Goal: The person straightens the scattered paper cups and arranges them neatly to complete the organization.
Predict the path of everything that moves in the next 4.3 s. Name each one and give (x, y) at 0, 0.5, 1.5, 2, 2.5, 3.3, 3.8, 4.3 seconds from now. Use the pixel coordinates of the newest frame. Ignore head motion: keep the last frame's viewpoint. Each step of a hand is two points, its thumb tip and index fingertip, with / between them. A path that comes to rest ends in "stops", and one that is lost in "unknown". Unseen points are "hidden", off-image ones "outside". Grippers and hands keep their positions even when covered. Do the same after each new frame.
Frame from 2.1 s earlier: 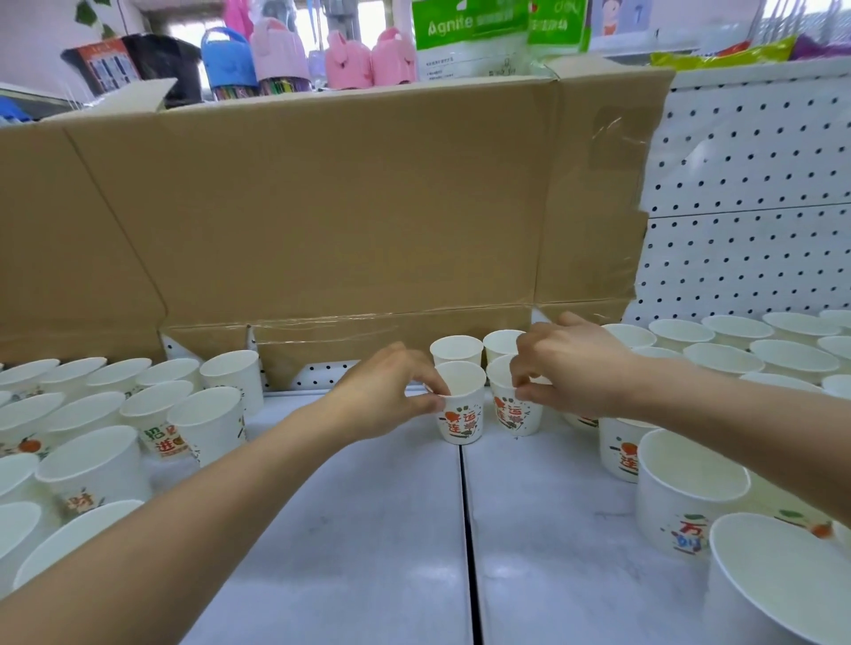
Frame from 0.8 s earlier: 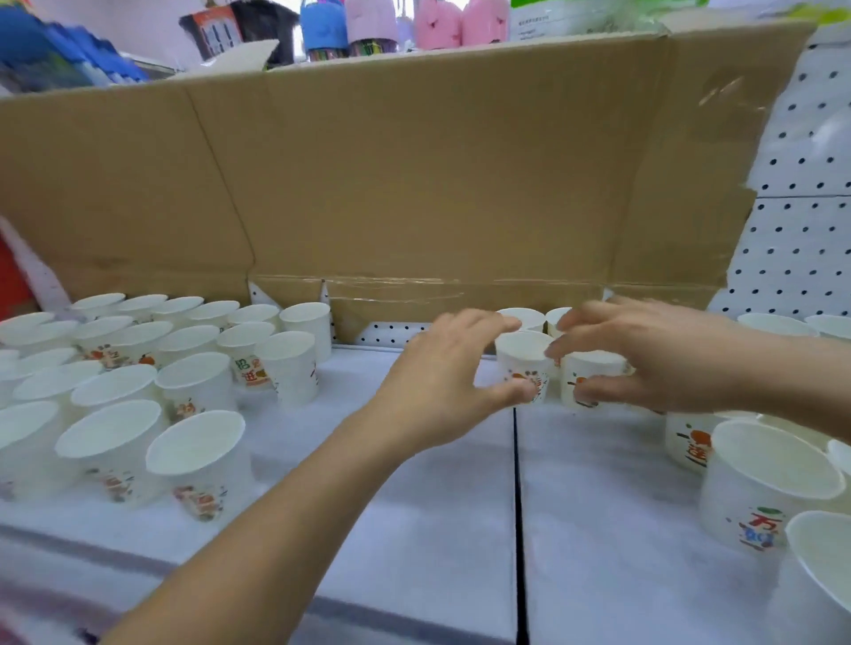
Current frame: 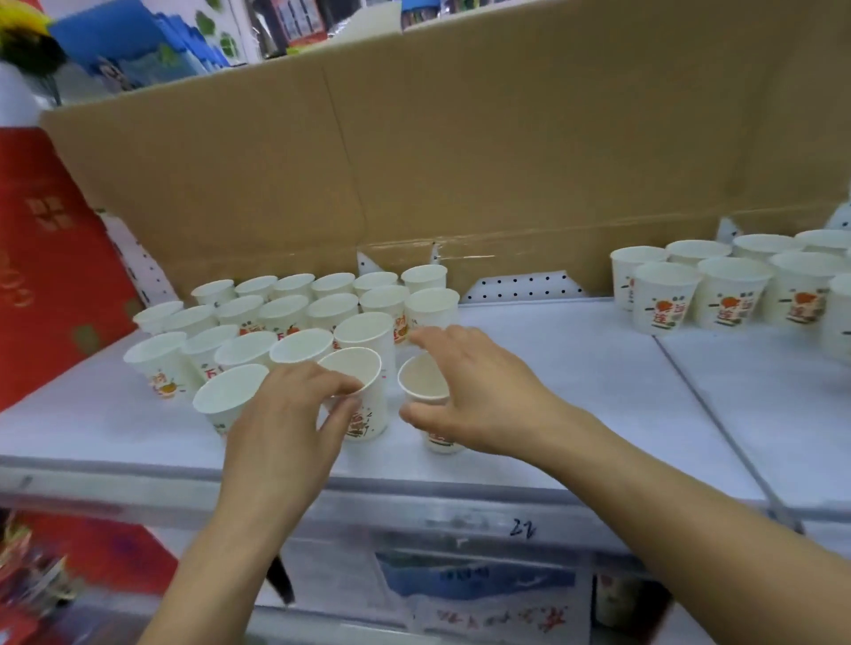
white printed paper cup: (355, 392) (658, 347) (715, 331) (712, 327) (711, 316) stops
white printed paper cup: (432, 402) (763, 323) (809, 327) (807, 317) stops
white printed paper cup: (366, 336) (366, 336) (366, 336) (366, 336) (366, 336) (377, 347) (651, 373) (778, 378)
white printed paper cup: (432, 311) (432, 311) (432, 311) (432, 311) (432, 311) (435, 327) (769, 336) outside
left hand: (356, 400)/(358, 385) (666, 329)/(672, 322) (758, 322)/(706, 265) (762, 311)/(697, 259) (653, 307)/(605, 253) (396, 340)/(371, 288) (695, 369)/(649, 307) outside/(738, 300)
right hand: (399, 400)/(402, 324) (732, 342)/(711, 268) (803, 325)/(774, 274) (796, 318)/(780, 272) (665, 296)/(634, 249) (403, 314)/(426, 276) (761, 347)/(717, 261) outside/(841, 297)

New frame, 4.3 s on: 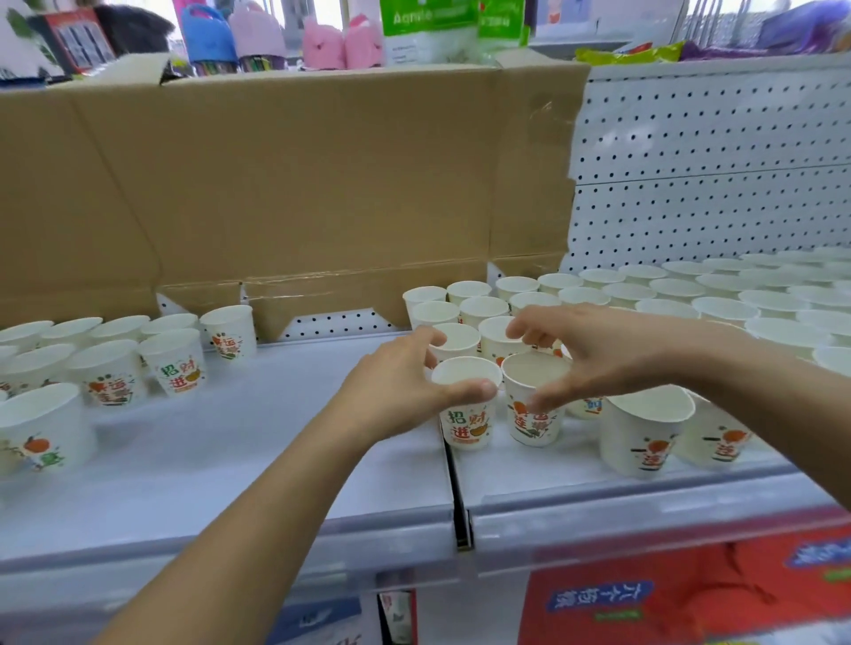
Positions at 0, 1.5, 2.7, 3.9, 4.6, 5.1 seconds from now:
white printed paper cup: (467, 400) (462, 392) hidden (457, 378) stops
white printed paper cup: (535, 396) (524, 384) hidden (532, 368) stops
white printed paper cup: outside outside outside (486, 445) stops
white printed paper cup: (44, 427) (44, 427) (12, 436) (559, 431) stops
left hand: (496, 384)/(449, 337) (480, 370)/(448, 326) outside (495, 427)/(495, 405) (494, 434)/(494, 409) (516, 442)/(508, 410)
right hand: (522, 406)/(503, 333) (529, 382)/(533, 373) (2, 421)/(3, 415) (592, 418)/(601, 425) (582, 422)/(588, 432) (587, 439)/(591, 433)

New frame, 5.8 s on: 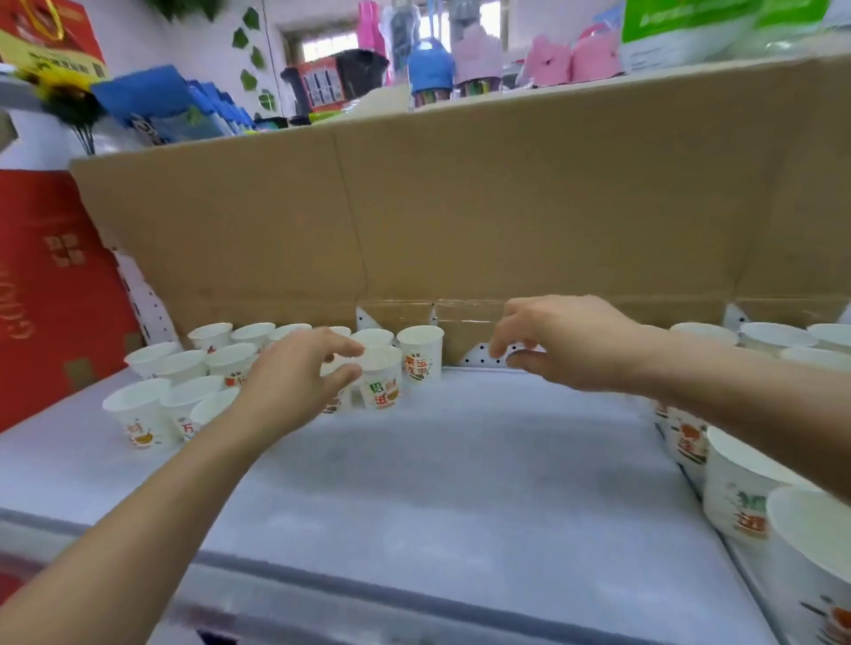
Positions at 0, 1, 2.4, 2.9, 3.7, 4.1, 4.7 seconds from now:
white printed paper cup: (379, 376) (486, 363) (526, 356) stops
white printed paper cup: (420, 352) (560, 358) (575, 350) stops
white printed paper cup: (334, 387) (334, 387) hidden (316, 383) (410, 359) (453, 350) (558, 387)
white printed paper cup: (372, 340) (372, 340) (372, 340) (368, 359) (453, 356) (458, 355) (466, 354)
left hand: (361, 365)/(366, 350) (487, 360)/(489, 358) (380, 366)/(372, 318) (336, 378)/(330, 338) (426, 362)/(419, 324) (477, 354)/(454, 297) (473, 360)/(460, 325)
right hand: (505, 349)/(489, 352) (558, 340)/(557, 342) (424, 348)/(416, 326) (337, 345)/(368, 316) (438, 345)/(451, 304) (457, 337)/(453, 337) (576, 374)/(574, 378)

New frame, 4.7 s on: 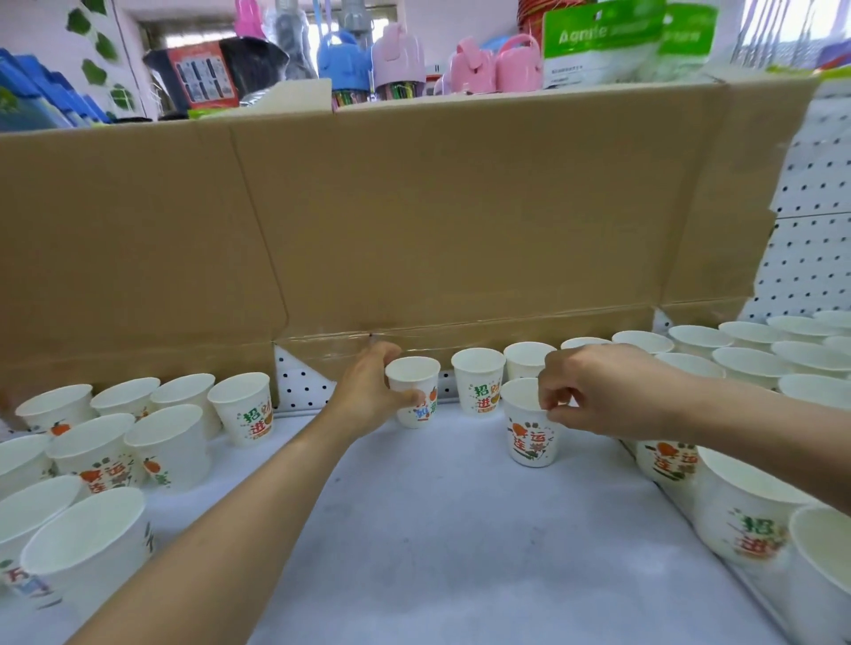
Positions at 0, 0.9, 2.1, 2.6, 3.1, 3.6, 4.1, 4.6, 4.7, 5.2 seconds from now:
white printed paper cup: (531, 422) (550, 417) (560, 409) (562, 402) stops
white printed paper cup: (414, 390) (431, 386) (426, 376) stops
white printed paper cup: (27, 532) (27, 532) (27, 532) (27, 532) (27, 532) (51, 515) (429, 476) (464, 451) (463, 448) (441, 435)
white printed paper cup: (90, 548) (90, 548) (90, 548) (90, 548) (90, 548) (103, 557) (534, 472) (545, 470) (536, 465) (512, 458)
left hand: (424, 396)/(404, 357) (421, 379)/(433, 374) (524, 373)/(523, 358) (515, 420)/(507, 391) (117, 532)/(86, 464) (43, 561)/(60, 511) (434, 488)/(433, 492) (471, 464)/(471, 402) (483, 454)/(467, 401) (434, 419)/(446, 406)
right hand: (547, 404)/(544, 408) (565, 404)/(562, 402) (575, 405)/(566, 393) (581, 397)/(566, 382) (209, 564)/(211, 423) (54, 594)/(128, 454) (487, 483)/(538, 406) (539, 471)/(526, 420) (526, 464)/(523, 425) (517, 424)/(518, 399)

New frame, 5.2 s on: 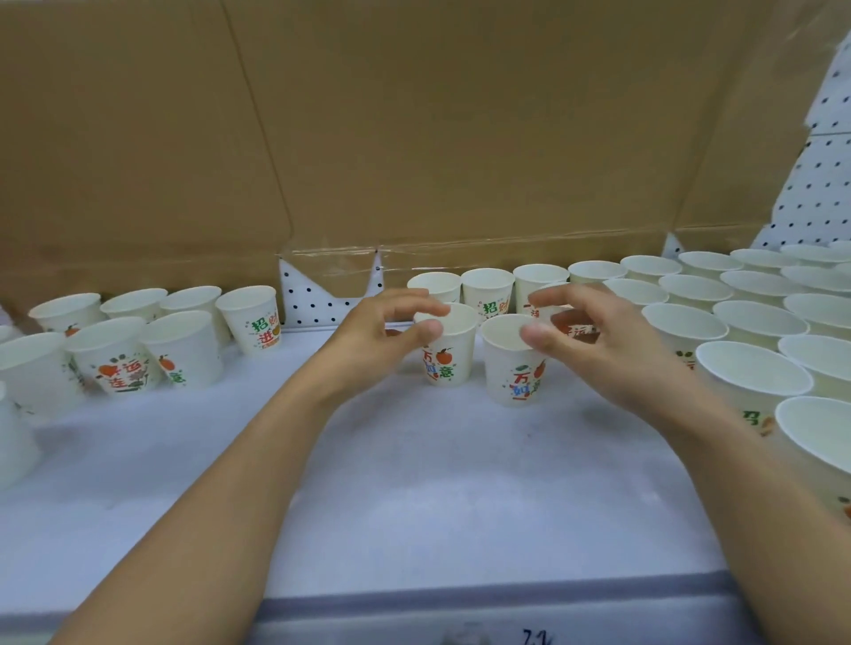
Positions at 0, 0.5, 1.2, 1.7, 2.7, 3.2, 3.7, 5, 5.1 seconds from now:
white printed paper cup: (445, 343) (445, 332) (446, 327) (439, 331) stops
white printed paper cup: (515, 358) (504, 332) (502, 327) (499, 327) (500, 312) stops
white printed paper cup: (183, 348) (183, 348) (183, 348) (183, 348) (179, 345) (315, 377) (520, 379) (527, 372) (525, 371)
white printed paper cup: (250, 318) (250, 318) (250, 318) (250, 318) (246, 318) (389, 378) (591, 374) (605, 368) (603, 365)
left hand: (440, 324)/(452, 312) (457, 315)/(444, 321) (445, 322)/(447, 320) (432, 322)/(437, 320) (154, 367)/(186, 339) (313, 370)/(330, 353) (533, 379)/(541, 364) (566, 355)/(531, 295) (555, 366)/(528, 302)
right hand: (522, 324)/(524, 304) (507, 313)/(511, 321) (523, 318)/(509, 309) (521, 319)/(507, 310) (276, 327)/(247, 303) (398, 372)/(379, 361) (607, 373)/(595, 362) (582, 348)/(574, 285) (585, 348)/(576, 286)

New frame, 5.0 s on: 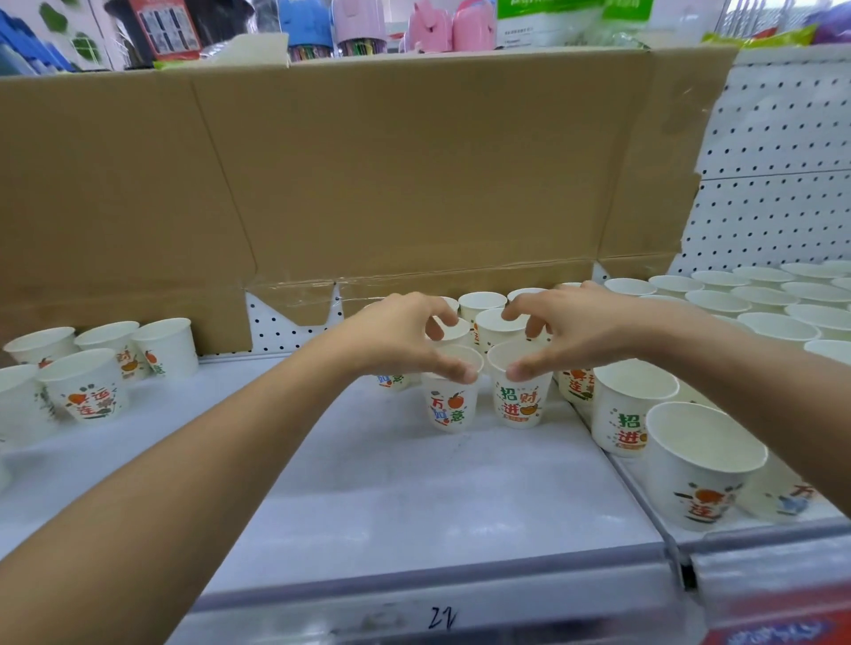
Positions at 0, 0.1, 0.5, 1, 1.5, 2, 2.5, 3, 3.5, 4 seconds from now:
white printed paper cup: outside outside outside outside outside outside outside (245, 406) (448, 431) (456, 434)
white printed paper cup: (84, 384) (84, 384) (84, 384) (84, 384) (84, 384) (84, 384) (97, 400) (354, 376) (546, 408) (557, 424)
left hand: (481, 372)/(460, 321) (474, 382)/(458, 327) (492, 369)/(463, 323) (495, 366)/(461, 322) (427, 354)/(406, 324) outside outside (244, 405)/(244, 346) (476, 436)/(445, 363) (494, 433)/(450, 358)
right hand: (496, 366)/(497, 312) (500, 366)/(499, 312) (506, 360)/(505, 308) (510, 358)/(509, 307) (420, 328)/(420, 295) (73, 393)/(97, 332) (39, 401)/(72, 331) (311, 391)/(329, 302) (513, 412)/(521, 321) (529, 421)/(531, 335)

